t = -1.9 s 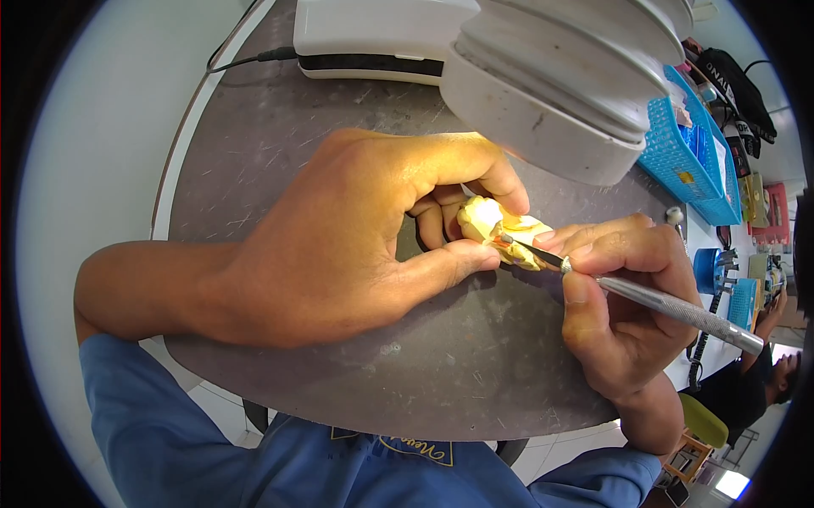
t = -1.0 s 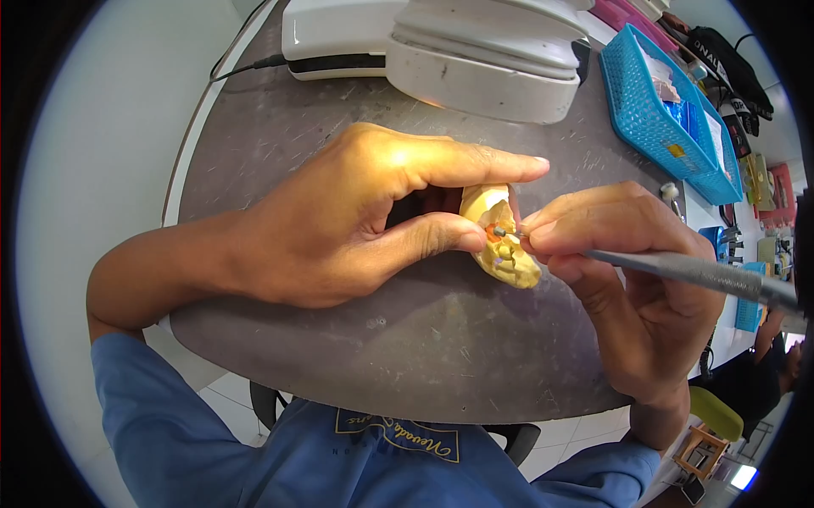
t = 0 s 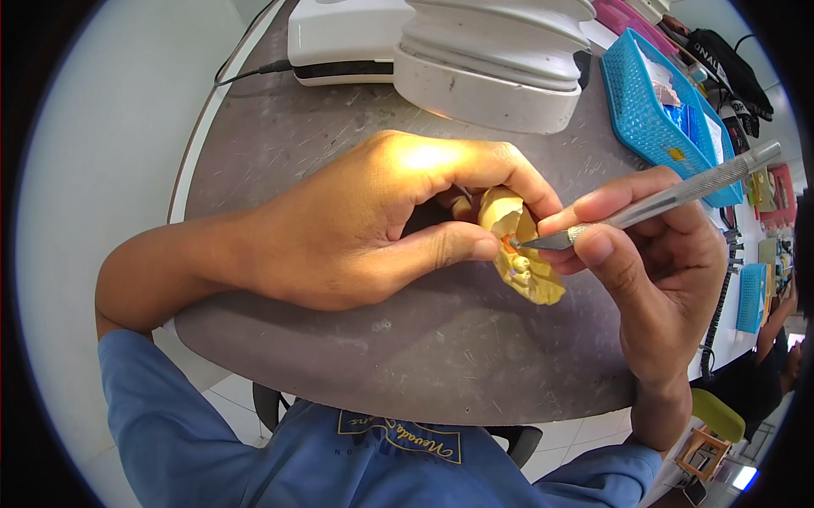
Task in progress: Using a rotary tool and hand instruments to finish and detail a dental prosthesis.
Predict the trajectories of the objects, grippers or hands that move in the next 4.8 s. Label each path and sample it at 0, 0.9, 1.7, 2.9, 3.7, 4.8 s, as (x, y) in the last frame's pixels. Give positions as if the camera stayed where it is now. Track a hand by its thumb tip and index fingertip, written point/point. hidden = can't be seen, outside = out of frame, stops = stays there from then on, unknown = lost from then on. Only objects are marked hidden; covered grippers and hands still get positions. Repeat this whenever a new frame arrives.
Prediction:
yellow plaster dental cast: (516, 248) (517, 206) (510, 216) (525, 231) (512, 243) (506, 234)
silver craft knife: (659, 202) (659, 261) (660, 249) (655, 269) (595, 372) (636, 340)
left hand: (492, 258)/(532, 208) (461, 222)/(503, 180) (467, 239)/(505, 194) (491, 239)/(530, 195) (470, 251)/(509, 206) (491, 229)/(515, 191)
right hand: (584, 233)/(587, 199) (591, 255)/(601, 228) (576, 253)/(584, 230) (580, 272)/(573, 243) (591, 338)/(607, 334) (569, 288)/(589, 264)

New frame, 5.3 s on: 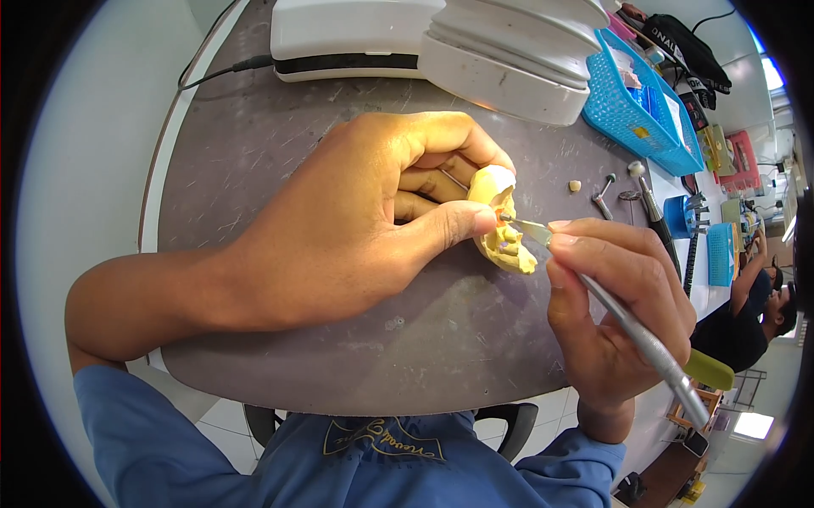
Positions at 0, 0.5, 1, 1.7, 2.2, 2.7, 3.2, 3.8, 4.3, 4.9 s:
yellow plaster dental cast: (501, 222) (504, 254) (485, 264) (487, 268) (502, 245) (496, 248) (499, 248) (494, 249) (510, 263) (517, 299)
silver craft knife: (619, 314) (640, 317) (659, 271) (681, 295) (630, 381) (605, 340) (618, 336) (609, 361) (610, 382) (646, 362)
left hand: (488, 220)/(501, 181) (496, 235)/(528, 178) (503, 241)/(532, 190) (500, 244)/(543, 203) (458, 258)/(494, 211) (451, 264)/(480, 226) (456, 264)/(477, 228) (438, 265)/(467, 239) (465, 294)/(488, 234) (488, 306)/(531, 237)
right hand: (555, 269)/(568, 243) (563, 282)/(568, 267) (556, 288)/(575, 253) (652, 297)/(660, 243) (588, 375)/(619, 354) (567, 308)/(602, 306) (591, 299)/(611, 309) (551, 322)/(588, 329) (552, 368)/(590, 350) (585, 362)/(617, 331)

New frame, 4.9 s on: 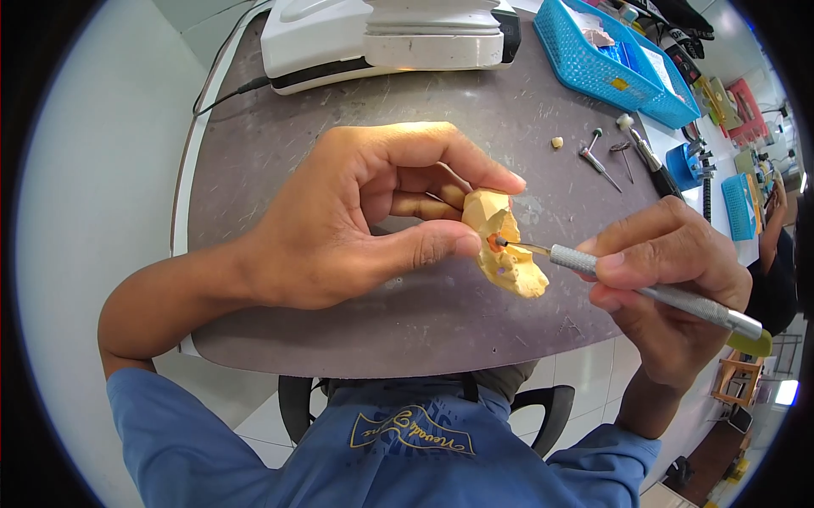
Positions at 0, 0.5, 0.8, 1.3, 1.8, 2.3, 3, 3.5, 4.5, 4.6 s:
yellow plaster dental cast: (501, 245) (490, 245) (485, 250) (472, 248) (469, 217) (476, 217) (491, 207) (491, 207) (479, 189) (479, 189)
silver craft knife: (639, 284) (642, 240) (637, 211) (663, 199) (657, 366) (533, 175) stops
small red-capped screwdriver: (598, 166) (598, 166) (598, 166) (598, 166) (598, 166) (572, 170) (538, 176) (537, 175) (531, 179) (530, 178)
left hand: (472, 253)/(507, 186) (481, 232)/(513, 172) (478, 223)/(515, 171) (476, 213)/(518, 172) (448, 241)/(456, 202) (454, 255)/(456, 197) (464, 235)/(469, 197) (464, 237)/(468, 198) (473, 219)/(471, 156) (473, 216)/(469, 155)
right hand: (580, 300)/(608, 264) (587, 262)/(609, 216) (605, 230)/(603, 188) (666, 210)/(649, 180) (601, 325)/(611, 304) (579, 200)/(581, 174) (567, 177)/(585, 143) (566, 168)/(583, 143) (538, 170)/(568, 197) (536, 172)/(567, 195)

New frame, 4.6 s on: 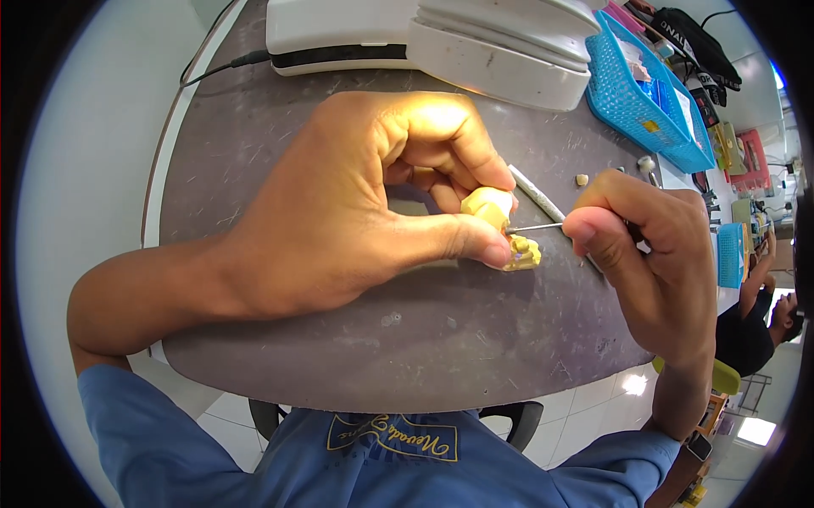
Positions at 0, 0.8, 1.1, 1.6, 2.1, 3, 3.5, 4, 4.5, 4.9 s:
yellow plaster dental cast: (502, 227) (495, 238) (499, 267) (489, 238) (488, 228) (492, 225) (489, 226) (485, 225) (486, 234) (488, 235)
small red-capped screwdriver: (560, 225) (563, 218) (571, 247) (566, 221) (560, 208) (570, 206) (564, 211) (552, 219) (552, 232) (664, 154)
left hand: (491, 257)/(498, 187) (492, 224)/(497, 176) (506, 248)/(505, 205) (486, 222)/(487, 179) (484, 218)/(487, 175) (485, 219)/(485, 166) (485, 220)/(484, 167) (479, 222)/(483, 169) (476, 241)/(481, 172) (467, 250)/(481, 179)
right hand: (567, 220)/(589, 245) (571, 219)/(583, 233) (567, 262)/(589, 239) (580, 218)/(581, 233) (572, 204)/(570, 219) (574, 215)/(582, 198) (572, 223)/(576, 195) (551, 238)/(563, 203) (541, 242)/(560, 242) (651, 165)/(649, 160)

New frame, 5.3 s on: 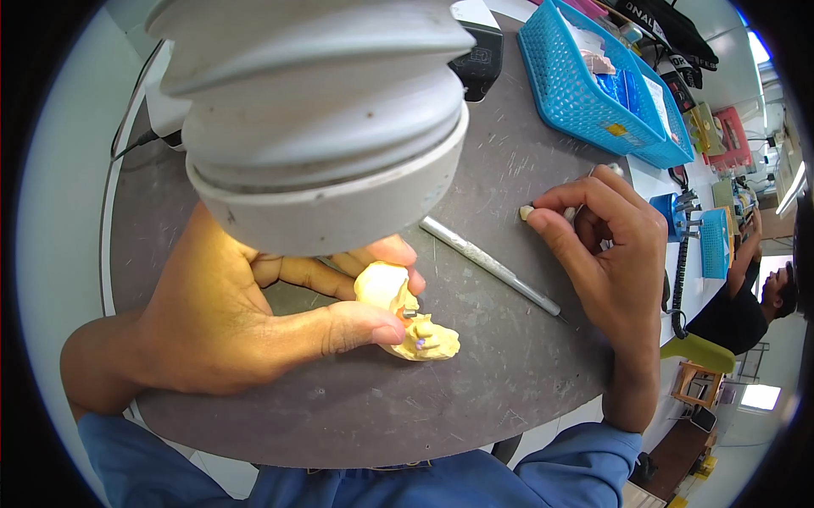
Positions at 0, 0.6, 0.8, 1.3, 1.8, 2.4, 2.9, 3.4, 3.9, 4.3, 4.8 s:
yellow plaster dental cast: (403, 316) (406, 307) (407, 309) (405, 307) (414, 307) (415, 306) (417, 304) (416, 303) (416, 302) (410, 282) (408, 280)
small red-capped screwdriver: hidden hidden hidden (485, 302) (479, 297) (494, 294) (478, 291) (509, 273) (503, 216) (456, 181) (456, 181)
small ivory tooth crown: (527, 213) (522, 230) stops
left hand: (382, 329)/(391, 248) (384, 320)/(407, 245) (389, 308)/(424, 244) (398, 305)/(421, 243) (408, 307)/(428, 241) (406, 310)/(424, 243) (410, 308)/(423, 237) unknown
right hand: (552, 213)/(554, 207) (570, 229)/(556, 184) (580, 214)/(588, 153) (487, 325)/(505, 285) (483, 318)/(500, 287) (464, 320)/(505, 297) (466, 306)/(502, 283) (488, 309)/(533, 287) (513, 240)/(522, 217) (461, 291)/(461, 265) (453, 284)/(464, 279)

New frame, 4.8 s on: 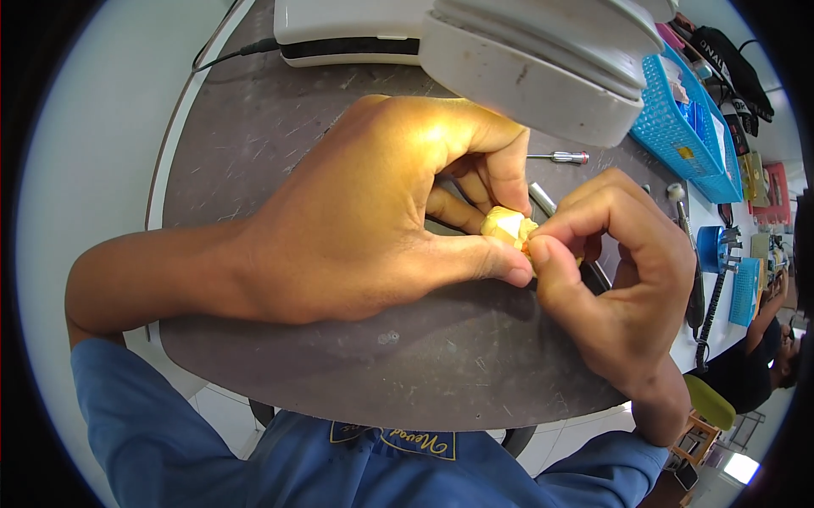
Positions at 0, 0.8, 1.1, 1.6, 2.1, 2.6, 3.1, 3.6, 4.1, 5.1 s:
yellow plaster dental cast: (513, 236) (531, 266) (532, 258) (526, 251) (526, 252) (526, 244) (520, 239) stops
small red-capped screwdriver: (557, 156) (557, 156) (567, 188) (583, 265) (572, 267) (591, 262) (599, 249) (597, 244) (599, 244) (603, 234)
left hand: (511, 276)/(518, 210) (509, 275)/(516, 228) (498, 266)/(514, 244) (502, 269)/(510, 245) (500, 271)/(509, 242) (504, 280)/(530, 196) (497, 280)/(524, 195) (497, 275)/(522, 193) (497, 273)/(526, 195) (491, 269)/(522, 190)
right hand: (545, 252)/(556, 248) (583, 199)/(590, 191) (587, 164)/(589, 153) (581, 279)/(607, 247) (565, 294)/(596, 256) (575, 267)/(614, 259) (566, 300)/(599, 236) (582, 268)/(606, 233) (581, 277)/(613, 241) (608, 252)/(621, 229)

